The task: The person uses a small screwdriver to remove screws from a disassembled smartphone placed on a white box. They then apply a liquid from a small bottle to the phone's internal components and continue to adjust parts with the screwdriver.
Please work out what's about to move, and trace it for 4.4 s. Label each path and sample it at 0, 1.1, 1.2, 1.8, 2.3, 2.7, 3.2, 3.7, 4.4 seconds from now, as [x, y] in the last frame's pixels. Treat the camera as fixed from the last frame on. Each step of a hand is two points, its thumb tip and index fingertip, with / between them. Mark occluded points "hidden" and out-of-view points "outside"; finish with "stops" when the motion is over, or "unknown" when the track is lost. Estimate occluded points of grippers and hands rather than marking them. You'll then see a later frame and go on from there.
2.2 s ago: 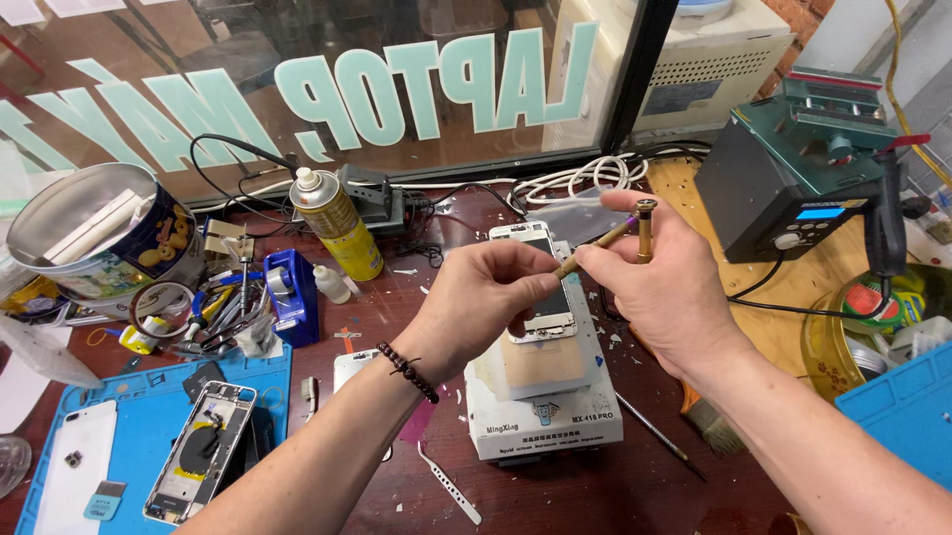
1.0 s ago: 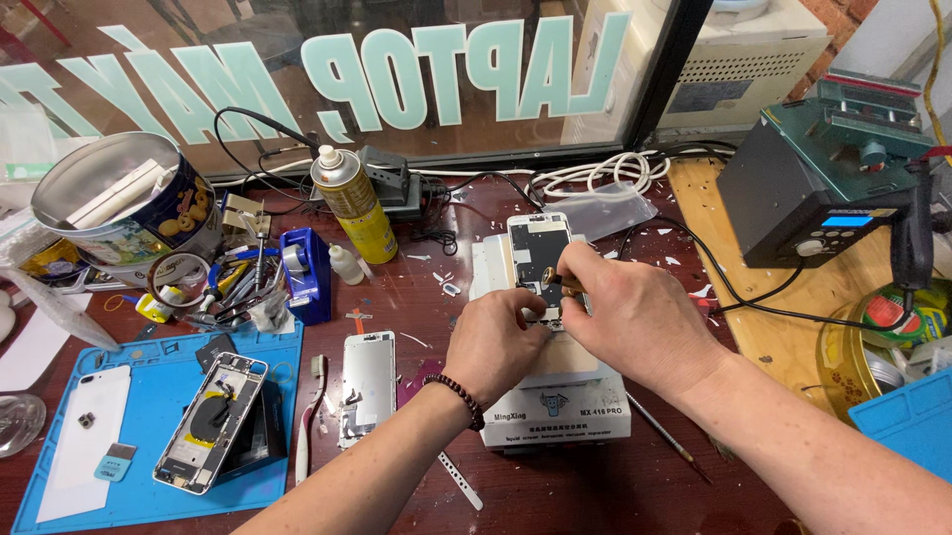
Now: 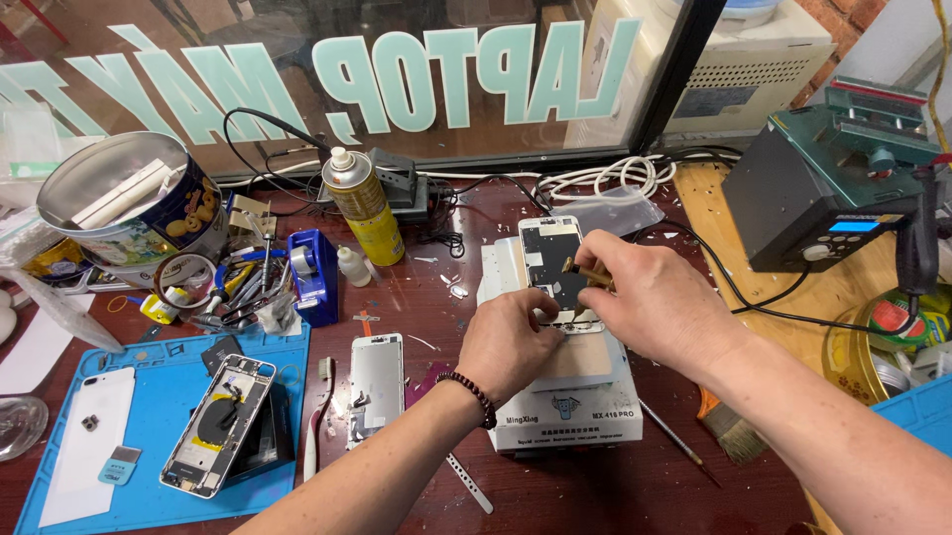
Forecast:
gold screwdriver with purple cap: hidden [572, 289] [587, 272] [601, 260] [609, 266] [614, 278] [619, 296] [624, 303] [595, 293]
brass screwdriver: [589, 275] [615, 260] [621, 252] [638, 237] [647, 245] [644, 261] [636, 271] [642, 277] [642, 257]
left hand: [558, 334]/[552, 315] [527, 318]/[523, 318] [507, 313]/[503, 312] [511, 322]/[511, 306] [509, 330]/[507, 306] [476, 310]/[472, 310] [562, 331]/[560, 308] [584, 334]/[581, 323] [598, 298]/[595, 290]
right hand: [576, 292]/[586, 261] [579, 277]/[591, 257] [583, 269]/[593, 251] [601, 254]/[611, 233] [609, 262]/[619, 242] [611, 270]/[622, 252] [617, 283]/[627, 262] [625, 287]/[634, 265] [617, 279]/[640, 224]

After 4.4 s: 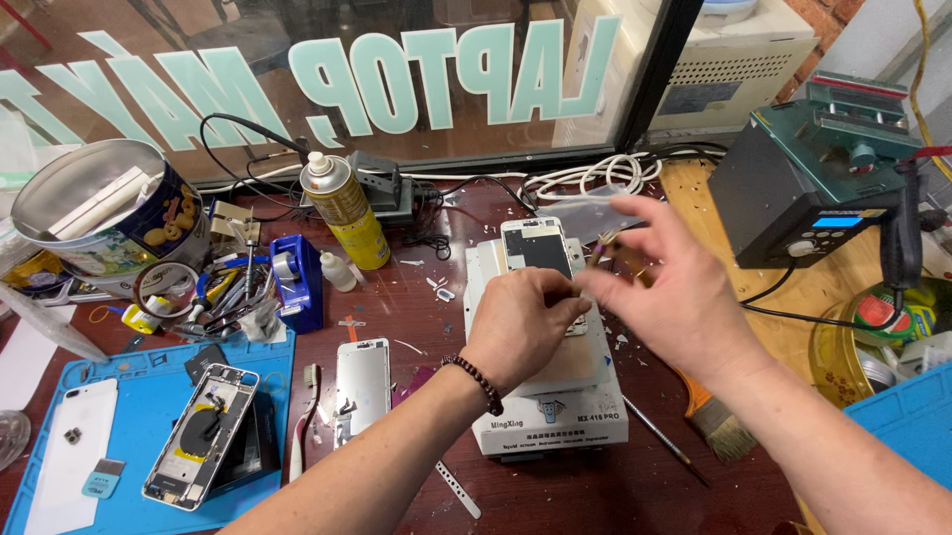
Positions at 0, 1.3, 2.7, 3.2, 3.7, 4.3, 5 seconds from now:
gold screwdriver with purple cap: [577, 294] [554, 378] [560, 369] [559, 365] [517, 306] [443, 319] [474, 321]
brass screwdriver: [622, 259] [601, 291] [596, 294] [596, 294] [612, 279] [603, 276] [641, 286]
left hand: [580, 300]/[577, 291] [543, 390]/[561, 334] [550, 379]/[563, 344] [551, 376]/[565, 337] [553, 329]/[539, 323] [468, 333]/[465, 337] [492, 327]/[490, 323]
right hand: [597, 281]/[620, 225] [599, 278]/[607, 246] [581, 290]/[582, 271] [593, 290]/[576, 275] [612, 274]/[610, 243] [603, 263]/[605, 240] [650, 257]/[641, 225]

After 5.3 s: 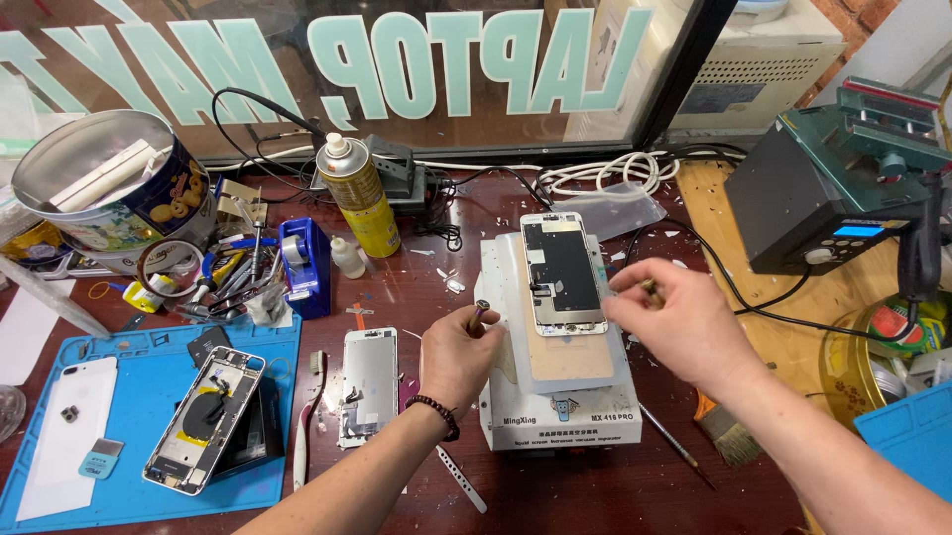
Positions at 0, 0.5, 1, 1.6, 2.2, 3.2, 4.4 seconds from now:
gold screwdriver with purple cap: [476, 320] [492, 292] [495, 292] [433, 302] [467, 304] [548, 298] [563, 293]
brass screwdriver: [652, 291] [604, 332] [606, 308] [577, 277] [643, 288] hidden [595, 299]
tiny metal bracket: hidden [550, 327] [544, 309] [483, 316] hidden hidden hidden
left hand: [499, 327]/[495, 324] [528, 307]/[528, 307] [538, 314]/[536, 311] [472, 317]/[468, 325] [496, 333]/[483, 339] [559, 328]/[550, 328] [590, 316]/[561, 321]
right hand: [613, 309]/[620, 292] [588, 339]/[587, 326] [588, 314]/[591, 307] [549, 284]/[546, 271] [610, 290]/[609, 276] [599, 326]/[579, 282] [598, 323]/[561, 270]

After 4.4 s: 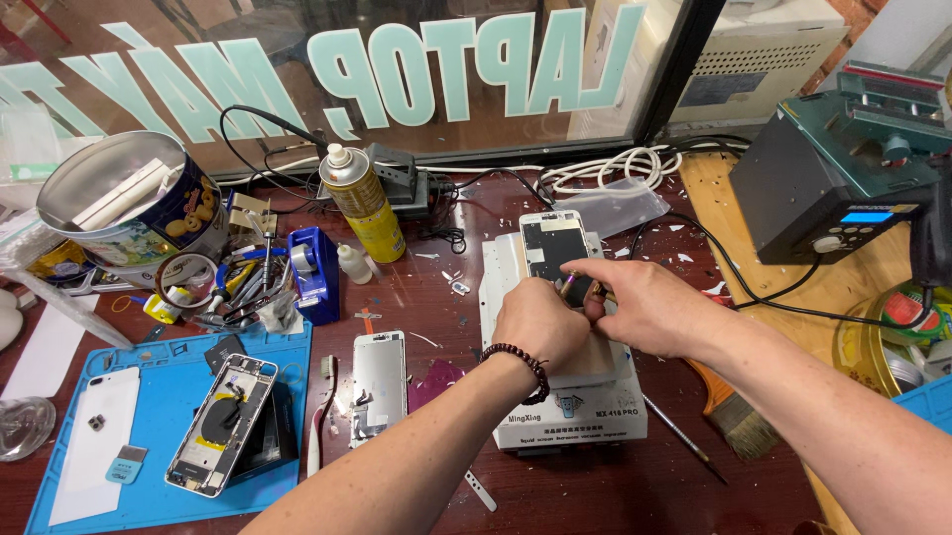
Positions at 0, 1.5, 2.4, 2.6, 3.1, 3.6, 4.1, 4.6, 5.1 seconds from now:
gold screwdriver with purple cap: [565, 290] [488, 294] [359, 302] [338, 304] [339, 307] [339, 310] [368, 297] [402, 283] [498, 285]
brass screwdriver: [598, 294] [630, 261] hidden hidden [416, 234] [347, 311] [351, 309] [356, 307] [361, 304]
left hand: [593, 312]/[565, 317] [503, 278]/[506, 284] [348, 323]/[344, 313] [345, 316]/[341, 310] [334, 294]/[334, 297] [346, 316]/[343, 324] [355, 306]/[360, 307] [425, 294]/[428, 296] [521, 311]/[529, 298]
right hand: [601, 319]/[562, 267] [614, 273]/[620, 303] [659, 228]/[640, 254] [640, 224]/[625, 247] [413, 221]/[411, 219] [362, 306]/[375, 308] [440, 277]/[439, 281] [590, 327]/[593, 307] [595, 287]/[602, 280]

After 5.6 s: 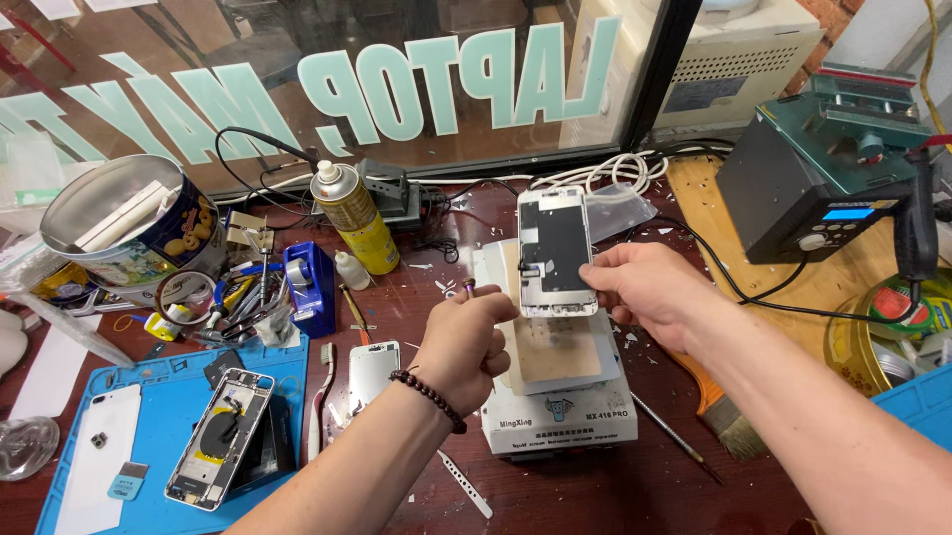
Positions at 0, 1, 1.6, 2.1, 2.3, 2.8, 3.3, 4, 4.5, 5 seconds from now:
gold screwdriver with purple cap: [470, 291] [508, 280] [512, 274] [490, 321] [498, 307] [470, 275] [519, 284] [541, 312] [545, 317] [572, 298]
white phone screen assembly with black backing: [556, 253] [559, 237] [557, 236] [563, 278] [556, 281] [555, 289] stops
slim silver craft knife: [673, 438] [673, 438] [673, 438] [673, 438] [673, 438] [673, 438] [671, 371] [684, 309] [693, 313] [698, 325]
left hand: [513, 308]/[505, 301] [553, 312]/[534, 296] [545, 289]/[534, 285] [498, 280]/[507, 286] [513, 284]/[519, 293] [495, 281]/[493, 283] [539, 305]/[541, 302] [553, 337]/[563, 333] [555, 338]/[565, 337] [576, 327]/[567, 314]
right hand: [582, 270]/[584, 277] [591, 262]/[592, 264] [596, 258]/[593, 258] [588, 292]/[589, 291] [583, 293]/[591, 288] [668, 383]/[657, 373] [674, 379]/[675, 369] [646, 302]/[641, 296] [657, 306]/[655, 301] [667, 314]/[663, 309]

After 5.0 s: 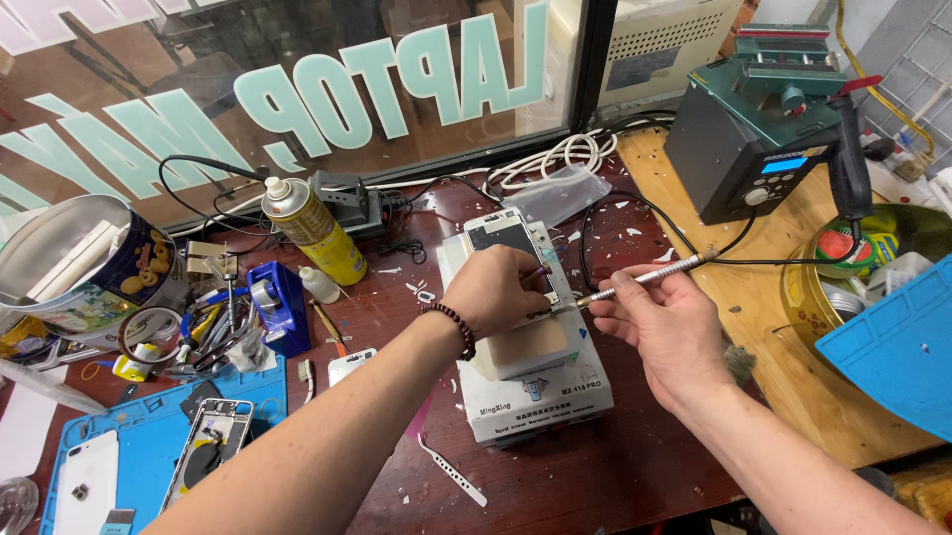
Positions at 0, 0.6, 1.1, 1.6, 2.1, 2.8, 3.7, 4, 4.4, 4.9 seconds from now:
gold screwdriver with purple cap: [534, 276] [534, 265] [534, 264] [535, 267] [540, 267] [541, 267] [451, 298] [457, 289] [462, 289] [471, 286]
slim silver craft knife: [640, 279] [644, 297] [644, 299] [643, 306] [645, 306] [644, 305] [644, 260] [560, 239] [557, 225] [557, 227]
left hand: [541, 304]/[532, 293] [548, 306]/[522, 292] [548, 306]/[522, 293] [548, 312]/[522, 298] [547, 307]/[521, 292] [547, 306]/[523, 292] [472, 308]/[477, 303] [484, 307]/[487, 299] [491, 310]/[489, 306] [499, 305]/[498, 305]
right hand: [622, 278]/[619, 274] [629, 290]/[625, 290] [629, 292]/[625, 294] [631, 296]/[628, 304] [631, 298]/[628, 303] [628, 297]/[623, 299] [636, 243]/[624, 243] [548, 262]/[556, 262] [544, 266]/[559, 258] [540, 253]/[547, 259]

